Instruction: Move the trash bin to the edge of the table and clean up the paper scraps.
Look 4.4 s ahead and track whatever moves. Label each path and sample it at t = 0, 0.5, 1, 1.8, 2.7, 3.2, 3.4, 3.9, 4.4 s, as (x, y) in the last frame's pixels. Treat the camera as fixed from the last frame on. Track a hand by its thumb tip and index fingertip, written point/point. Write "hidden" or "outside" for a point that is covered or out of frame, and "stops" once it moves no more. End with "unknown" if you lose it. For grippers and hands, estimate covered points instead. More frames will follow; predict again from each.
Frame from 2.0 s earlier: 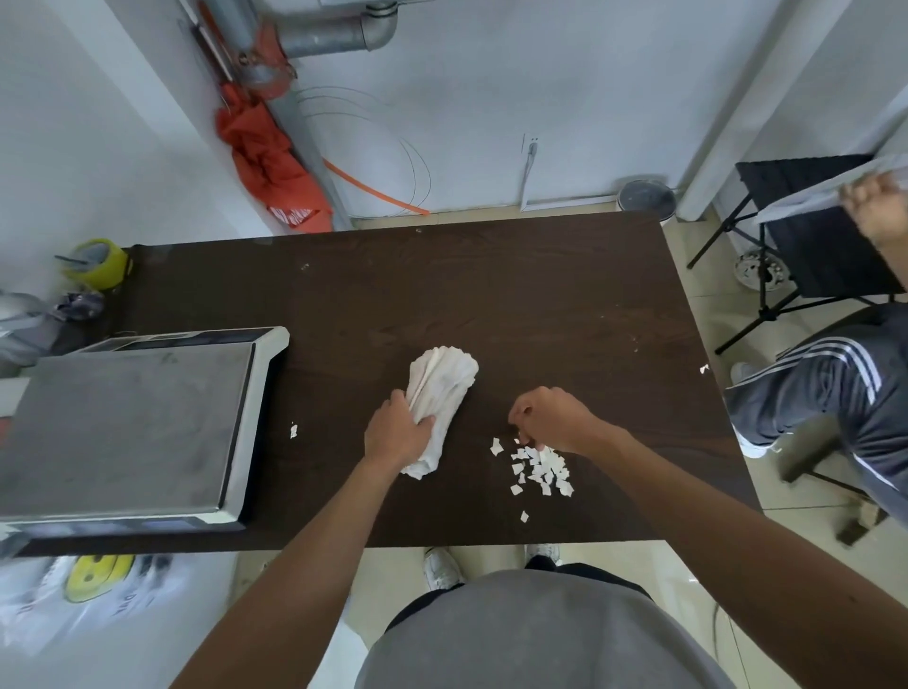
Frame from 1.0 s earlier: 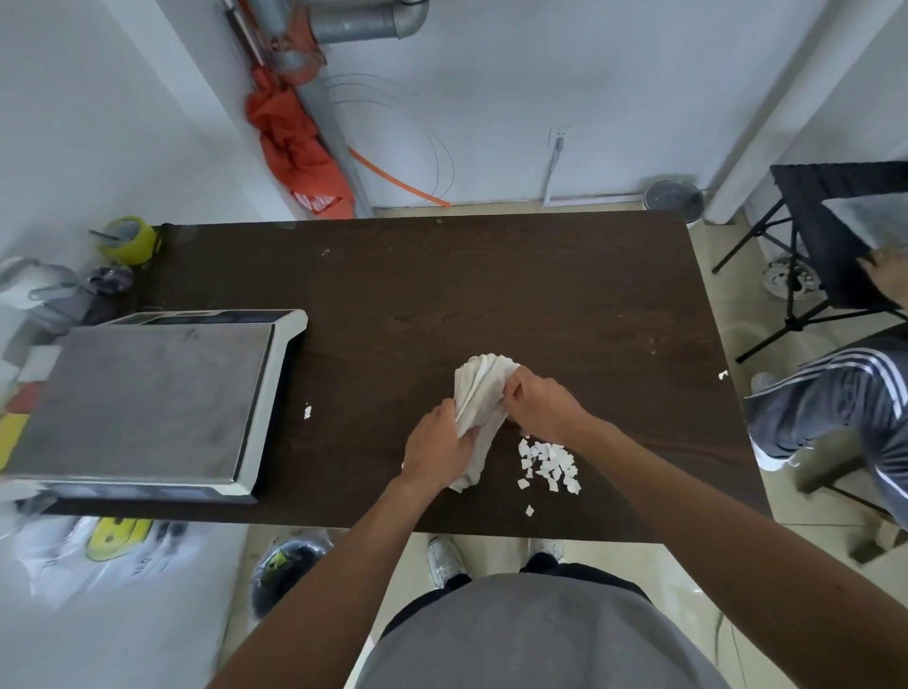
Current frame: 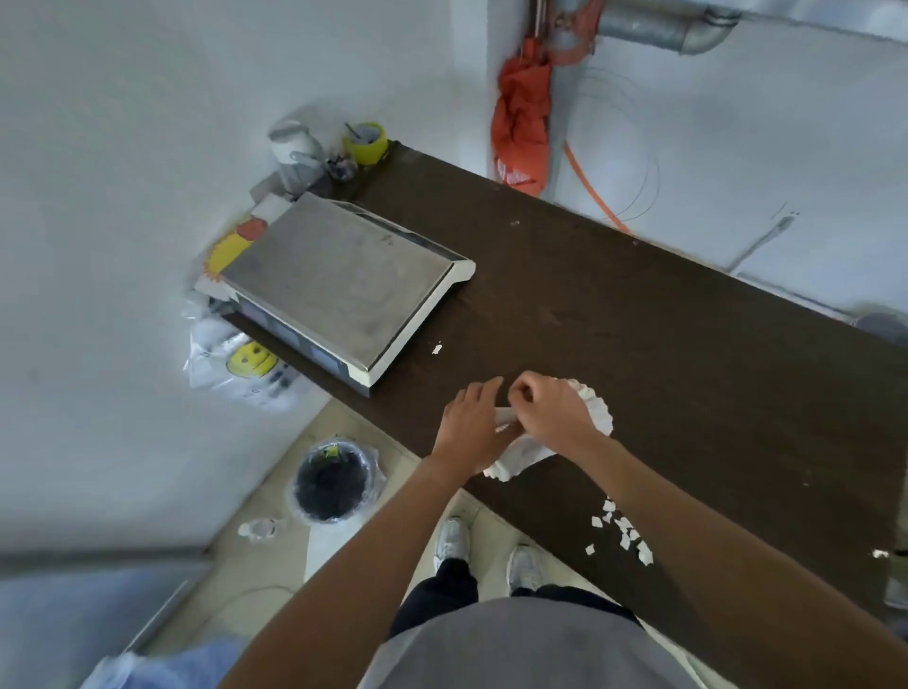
round trash bin with clear liner: (333, 482) (333, 482) (333, 482) (333, 482) (333, 482) (327, 481) (323, 483) (354, 517) (380, 531)
left hand: (523, 422)/(497, 376) (343, 446)/(328, 441) (223, 484)/(230, 490) (271, 518)/(278, 520) (310, 514)/(312, 521) (299, 515)/(306, 518) (297, 524)/(291, 528) (317, 584)/(323, 586) (343, 609)/(352, 598)
right hand: (513, 392)/(510, 403) (395, 436)/(395, 446) (287, 466)/(296, 473) (351, 487)/(356, 494) (349, 499)/(357, 491) (353, 477)/(350, 475) (353, 483)/(349, 478) (399, 515)/(392, 510) (431, 565)/(432, 531)

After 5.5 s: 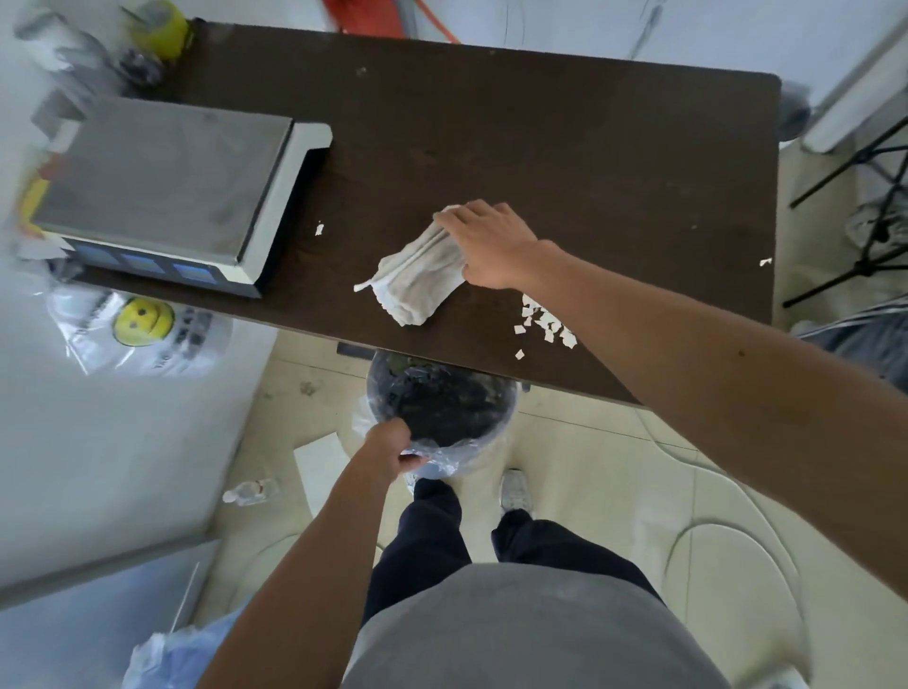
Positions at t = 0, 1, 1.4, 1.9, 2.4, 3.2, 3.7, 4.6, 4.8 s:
white ribbed rag: (433, 266) (478, 245) (587, 245) (565, 302) (531, 344) (523, 334) (514, 356) (512, 356) (507, 347)
round trash bin with clear liner: (441, 401) (460, 403) (471, 408) (496, 415) stops
pile of white paper scraps: (546, 325) (546, 325) (546, 325) (546, 340) (513, 389) (495, 400) stops
left hand: (407, 438)/(408, 431) (413, 422)/(423, 418) (425, 429)/(434, 423) (455, 442)/(461, 433) (461, 438)/(473, 432) stops
right hand: (471, 261)/(439, 212) (472, 253)/(482, 230) (586, 262)/(598, 229) (555, 320)/(573, 283) (523, 375)/(534, 329) (526, 357)/(528, 314) (512, 384)/(517, 341) (513, 382)/(507, 336) (508, 366)/(501, 319)

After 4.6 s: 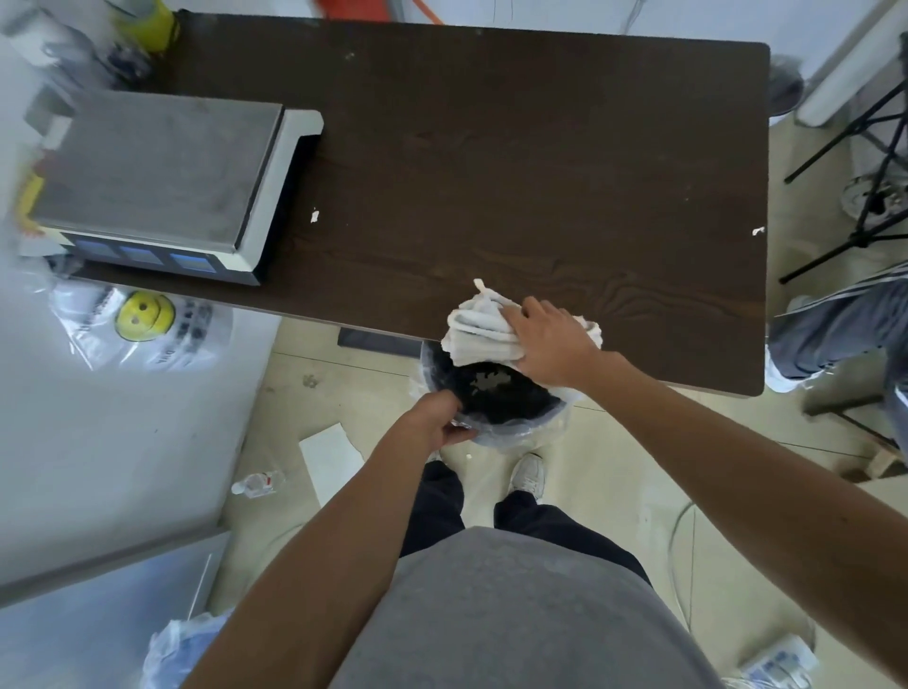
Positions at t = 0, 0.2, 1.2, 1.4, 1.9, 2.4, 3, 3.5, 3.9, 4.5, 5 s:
white ribbed rag: (511, 334) (506, 324) (572, 323) (548, 347) (654, 315) (568, 306) (466, 291) (391, 288) (358, 286) (366, 347) (393, 260)
round trash bin with clear liner: (497, 389) (498, 388) (528, 395) (544, 405) (577, 402) (520, 385) (431, 369) (383, 361) (355, 361) (368, 384) (361, 374)
pile of white paper scraps: (490, 381) (491, 381) (518, 390) (539, 394) (572, 390) (514, 377) (422, 366) (374, 360) (336, 373) (348, 384) (359, 394)
left hand: (460, 411)/(473, 404) (461, 410)/(472, 404) (483, 420)/(494, 415) (501, 419)/(514, 415) (531, 415)/(542, 412) (485, 407)/(493, 403) (399, 401)/(404, 397) (353, 399)/(362, 396) (320, 411)/(332, 405) (345, 429)/(359, 419) (352, 439)/(356, 428)
right hand: (512, 358)/(505, 313) (506, 341)/(498, 296) (558, 344)/(576, 311) (542, 355)/(556, 315) (641, 319)/(674, 299) (546, 314)/(576, 290) (432, 304)/(456, 272) (343, 299)/(364, 261) (308, 303)/(322, 262) (345, 372)/(341, 338) (377, 285)/(376, 239)

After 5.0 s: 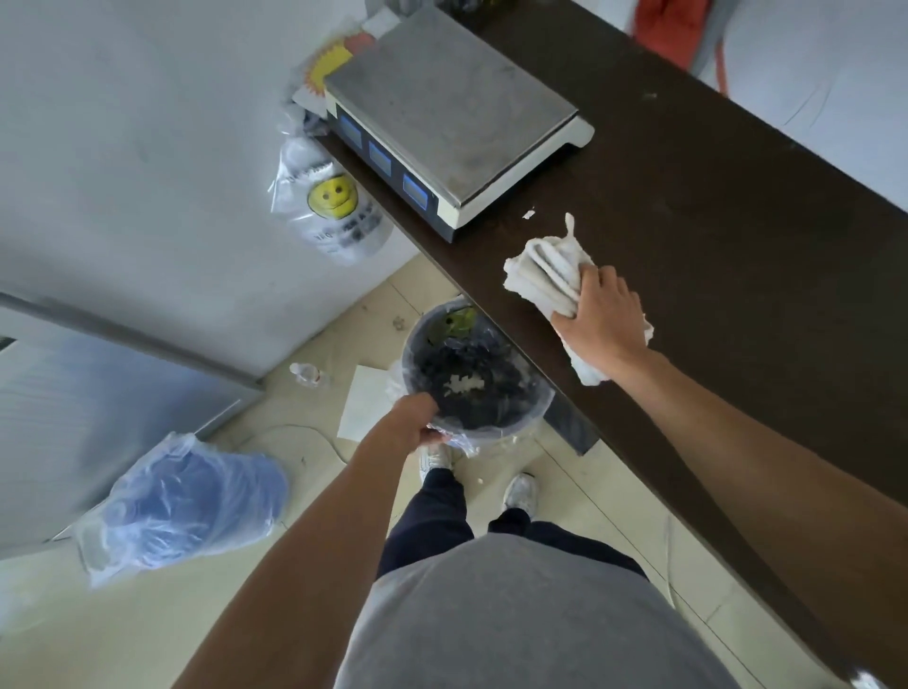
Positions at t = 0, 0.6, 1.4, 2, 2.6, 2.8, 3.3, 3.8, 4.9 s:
white ribbed rag: (572, 296) (606, 298) stops
round trash bin with clear liner: (475, 369) (443, 376) (385, 382) (385, 394) (400, 397) (405, 398) (414, 386) (426, 376) (406, 365)
pile of white paper scraps: (463, 384) (428, 406) (350, 406) (326, 382) (341, 370) (355, 373) (371, 362) (373, 358) hidden
left hand: (433, 416)/(440, 409) (405, 445)/(412, 435) (336, 454)/(341, 444) (315, 432)/(318, 425) (332, 406)/(336, 409) (349, 395)/(347, 404) (354, 392)/(358, 395) (362, 381)/(364, 386) (368, 292)/(383, 299)
right hand: (555, 315)/(581, 276) (506, 310)/(520, 245) (402, 370)/(398, 323) (382, 378)/(398, 379) (392, 373)/(392, 371) (399, 372)/(398, 371) (406, 374)/(409, 371) (412, 372)/(420, 368) (396, 320)/(398, 305)

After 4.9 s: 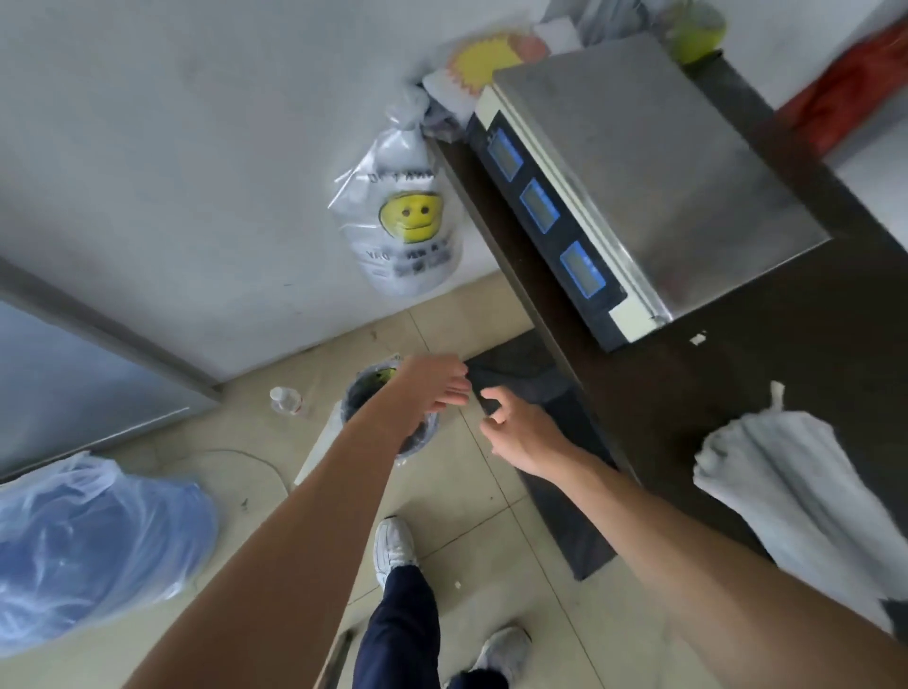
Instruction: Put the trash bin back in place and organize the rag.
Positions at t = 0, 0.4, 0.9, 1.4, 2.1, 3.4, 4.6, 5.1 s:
white ribbed rag: (809, 504) (809, 504) (809, 504) (795, 510) (754, 504) (863, 437) (906, 315) (880, 324)
left hand: (455, 371)/(466, 380) (609, 347)/(618, 367) (879, 406)/(894, 430) (833, 453)/(797, 406) (821, 462)/(792, 455) outside/(775, 327) outside (900, 306)/(903, 263)
right hand: (481, 419)/(481, 393) (666, 396)/(647, 359) outside (904, 535)/outside (831, 527)/(855, 498) outside outside outside

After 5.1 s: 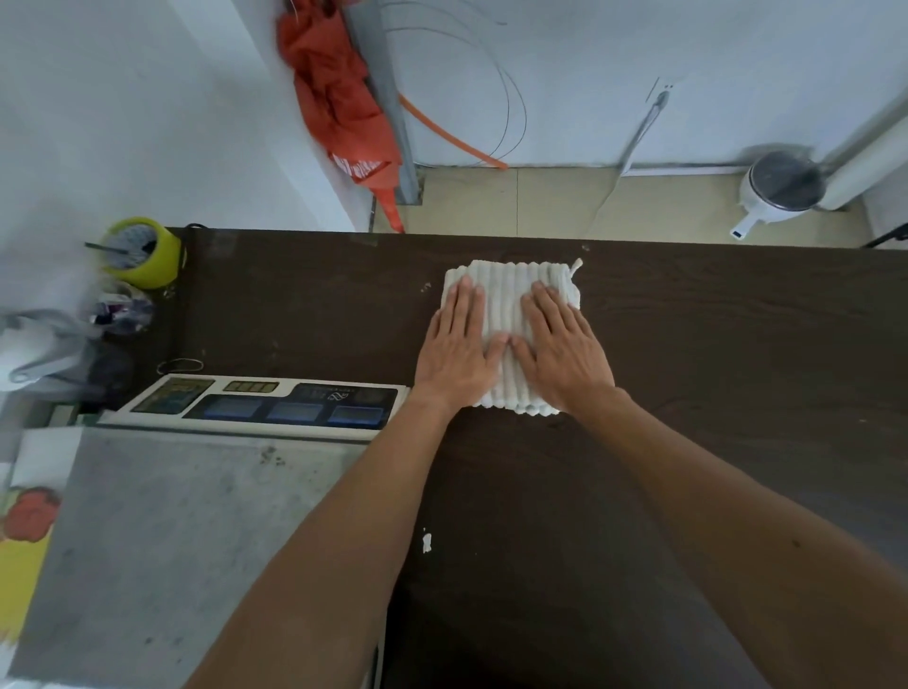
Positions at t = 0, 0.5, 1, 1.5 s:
left hand: (501, 335)/(471, 288) (496, 347)/(471, 296) (572, 358)/(528, 298) (838, 557)/(703, 415)
right hand: (515, 337)/(533, 295) (517, 325)/(536, 286) (624, 342)/(641, 298) outside

